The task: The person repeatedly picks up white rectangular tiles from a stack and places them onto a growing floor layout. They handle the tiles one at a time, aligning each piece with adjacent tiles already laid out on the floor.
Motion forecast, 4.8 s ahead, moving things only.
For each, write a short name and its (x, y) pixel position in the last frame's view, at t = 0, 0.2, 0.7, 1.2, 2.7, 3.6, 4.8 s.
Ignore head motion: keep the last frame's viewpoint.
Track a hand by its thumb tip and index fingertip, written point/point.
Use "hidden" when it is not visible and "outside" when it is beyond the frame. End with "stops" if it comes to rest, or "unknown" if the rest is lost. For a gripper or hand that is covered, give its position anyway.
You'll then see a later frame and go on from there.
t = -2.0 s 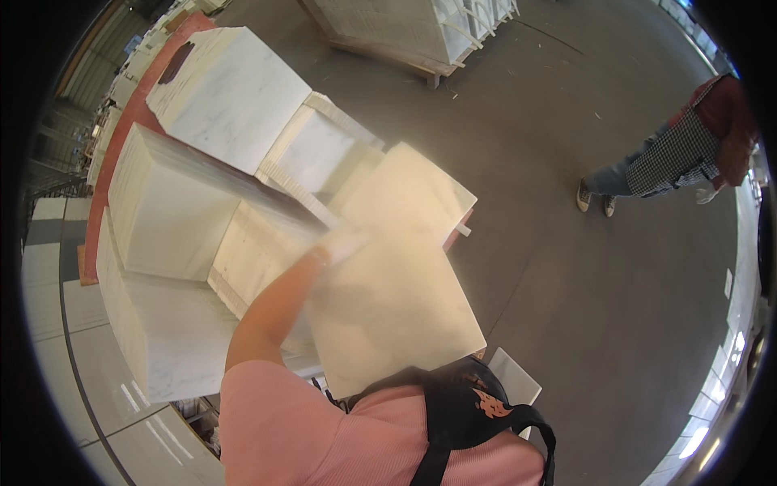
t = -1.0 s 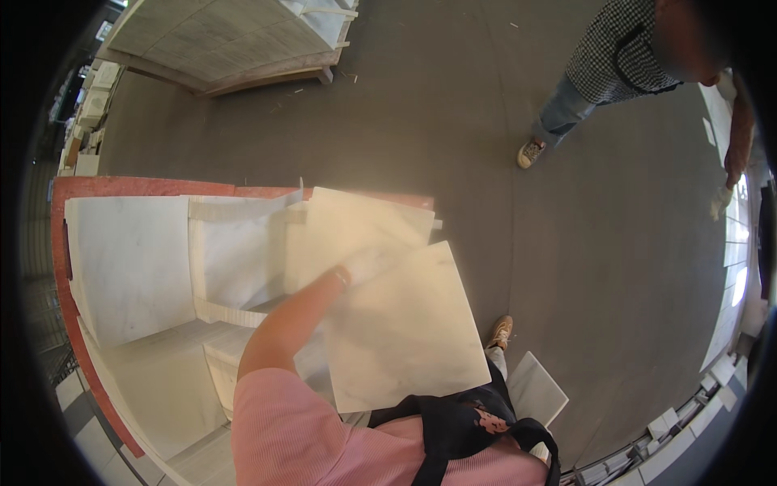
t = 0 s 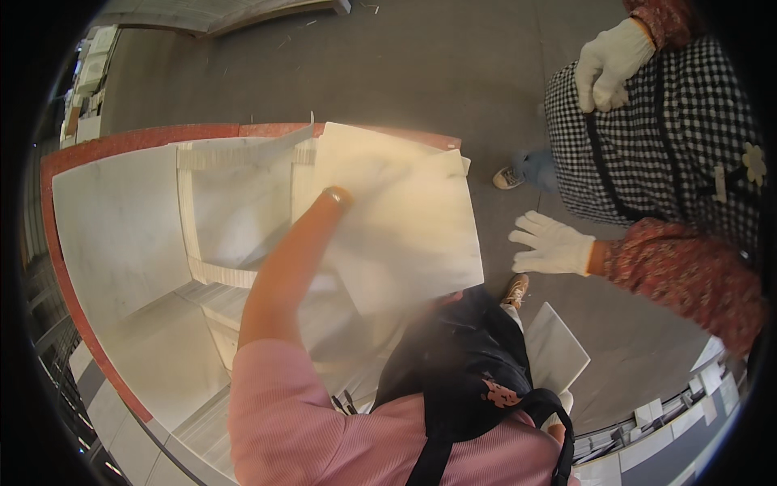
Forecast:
white marble tile with faint grey patches: (407, 233) (411, 222) (448, 215) (454, 116) stops
white marble tile with light veins: (555, 352) (561, 361) (579, 372) (573, 343) outside outside (313, 374)
left hand: (397, 170)/(384, 174) (405, 152)/(406, 159) (423, 100)/(405, 89) (433, 379)/(429, 364) (380, 452)/(381, 429) outside/(336, 469) (201, 325)/(199, 312)
right hand: (546, 353)/(546, 341) (516, 262)/(498, 255) (502, 240)/(494, 221) (542, 256)/(535, 248) outside outside/(397, 481) (403, 311)/(392, 286)

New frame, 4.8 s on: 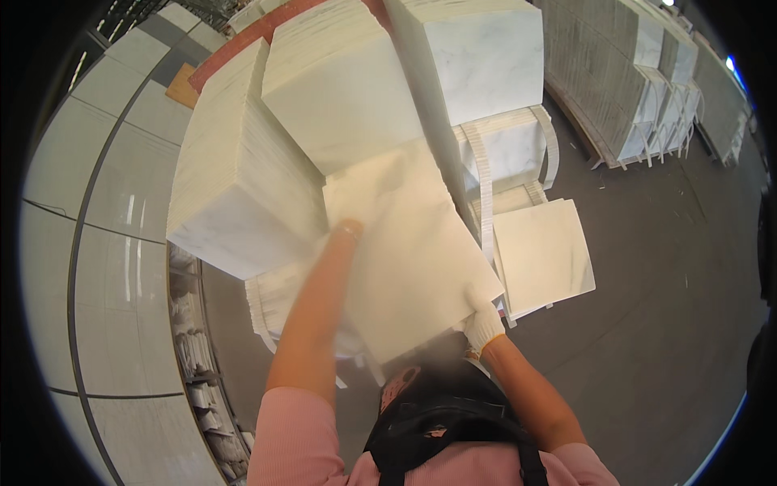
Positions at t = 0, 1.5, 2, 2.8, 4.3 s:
white marble tile with light veins: (410, 267) (405, 229) stops
bunch of white marble tiles: (488, 63) (488, 63) (488, 63) (488, 63) (498, 102)
left hand: (388, 191)/(379, 187) (524, 343)/(514, 336) (575, 330)/(560, 317) (597, 209)/(579, 201) (429, 69)/(403, 75)
right hand: (469, 288)/(464, 282) (607, 311)/(599, 315) (641, 307)/(639, 312) (666, 183)/(661, 186) (571, 67)/(562, 58)

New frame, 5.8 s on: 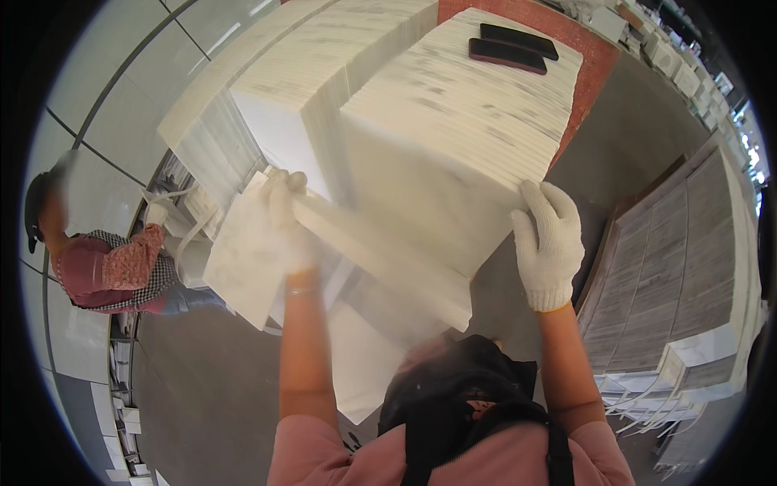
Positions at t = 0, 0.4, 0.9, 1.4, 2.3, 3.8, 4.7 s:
bunch of white marble tiles: (379, 261) (385, 254) (380, 259) (388, 260) (387, 247) (391, 246) (408, 235)
left hand: (279, 184)/(284, 173) (282, 178)/(285, 167) (280, 191)/(279, 174) (281, 181)/(283, 168) (286, 172)/(292, 164) (314, 209)/(298, 175) (334, 173)/(338, 147)
right hand: (522, 218)/(532, 188) (521, 227)/(520, 205) (531, 224)/(538, 197) (529, 211)/(532, 184) (510, 295)/(502, 265) (535, 211)/(537, 179) (519, 270)/(509, 241)

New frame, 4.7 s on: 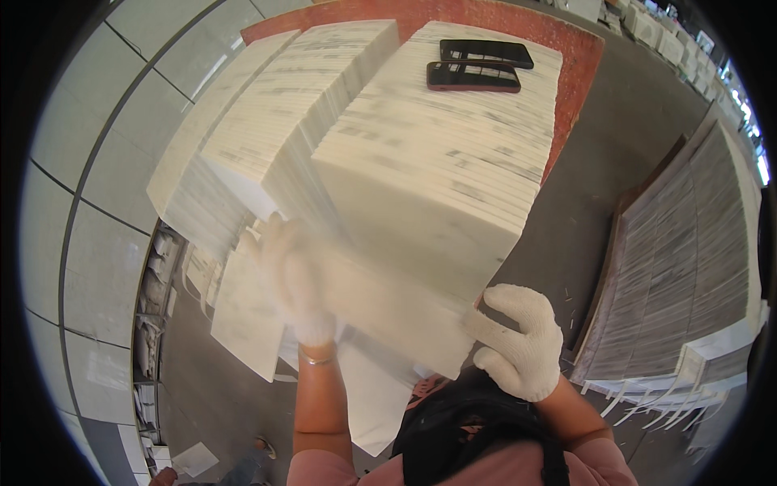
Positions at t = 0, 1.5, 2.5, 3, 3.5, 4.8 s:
marble tile with bold dark veins: hidden hidden (415, 222) (415, 222) (401, 222) (630, 361)
bunch of white marble tiles: (382, 304) (382, 302) (381, 307) (388, 303) (392, 298) (419, 240)
left hand: (291, 263)/(294, 229) (286, 269)/(287, 235) (276, 279)/(252, 245) (273, 276)/(255, 261) (296, 270)/(303, 252) (348, 192)/(342, 179)
right hand: (496, 338)/(483, 310) (519, 245)/(518, 225) (526, 312)/(519, 286) (503, 234)/(501, 198) (443, 247)/(454, 229) (672, 395)/(680, 357)

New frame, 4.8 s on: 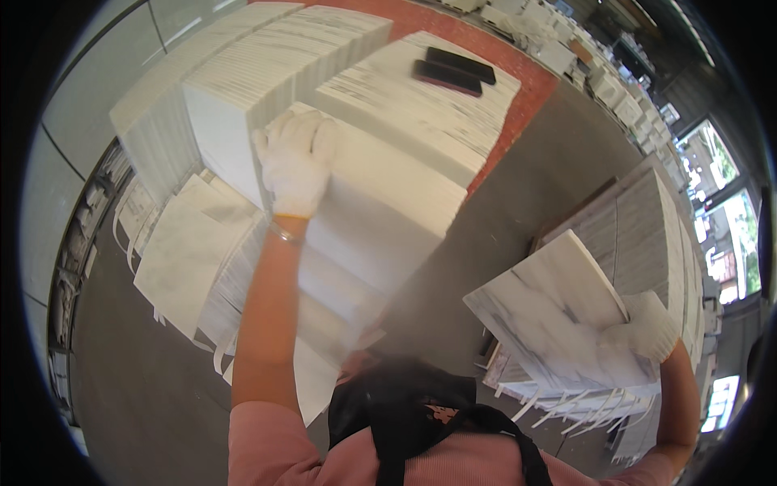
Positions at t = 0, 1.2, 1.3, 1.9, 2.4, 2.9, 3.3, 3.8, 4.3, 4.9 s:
marble tile with bold dark veins: (561, 318) (525, 317) (513, 313) (380, 373) (271, 460) (255, 470) (242, 462) (194, 483) outside (190, 476)
bunch of white marble tiles: (370, 200) (350, 196) stops
left hand: (329, 135)/(325, 125) (474, 313)/(473, 300) (467, 316)/(463, 299) (279, 444)/(282, 419) outside outside outside outside outside (153, 463)/(167, 464)
right hand: (609, 339)/(608, 313) (591, 340)/(578, 323) (583, 334)/(567, 318) (492, 351)/(457, 347) (292, 462)/(277, 443) (246, 465)/(239, 449) (230, 460)/(231, 454) outside outside (206, 289)/(210, 281)

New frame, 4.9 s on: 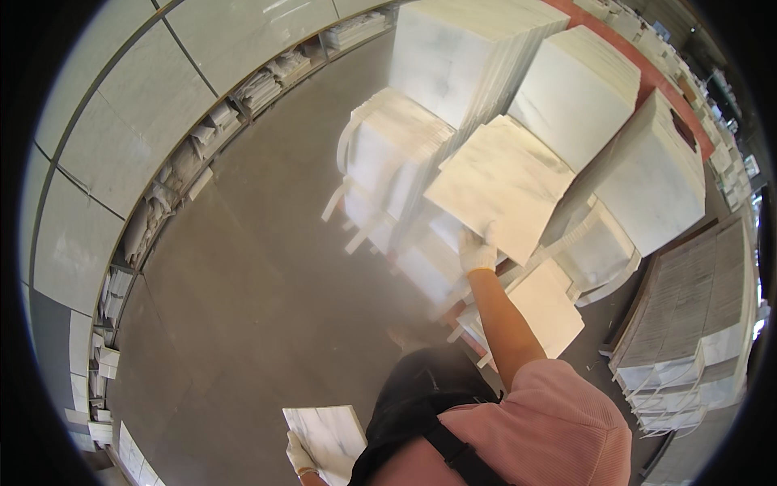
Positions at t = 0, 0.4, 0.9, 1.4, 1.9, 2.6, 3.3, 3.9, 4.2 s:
white marble tile with light veins: (500, 191) (503, 186) (524, 174) (498, 187) (311, 348) (245, 413) (222, 442) (185, 442) (169, 438)
marble tile with bold dark veins: (330, 445) (315, 427) (315, 417) (323, 431) (323, 472) outside outside outside outside
left hand: (286, 432)/(301, 431) (271, 406)/(286, 408) (266, 393)/(282, 399) (279, 420)/(297, 420) (283, 483)/(293, 476) outside outside outside outside
right hand: (482, 228)/(479, 221) (494, 223)/(496, 220) (549, 196)/(551, 191) (534, 202)/(531, 185) (314, 324)/(305, 312) (255, 388)/(252, 384) (225, 424)/(224, 417) (187, 429)/(187, 424) (170, 431)/(170, 425)

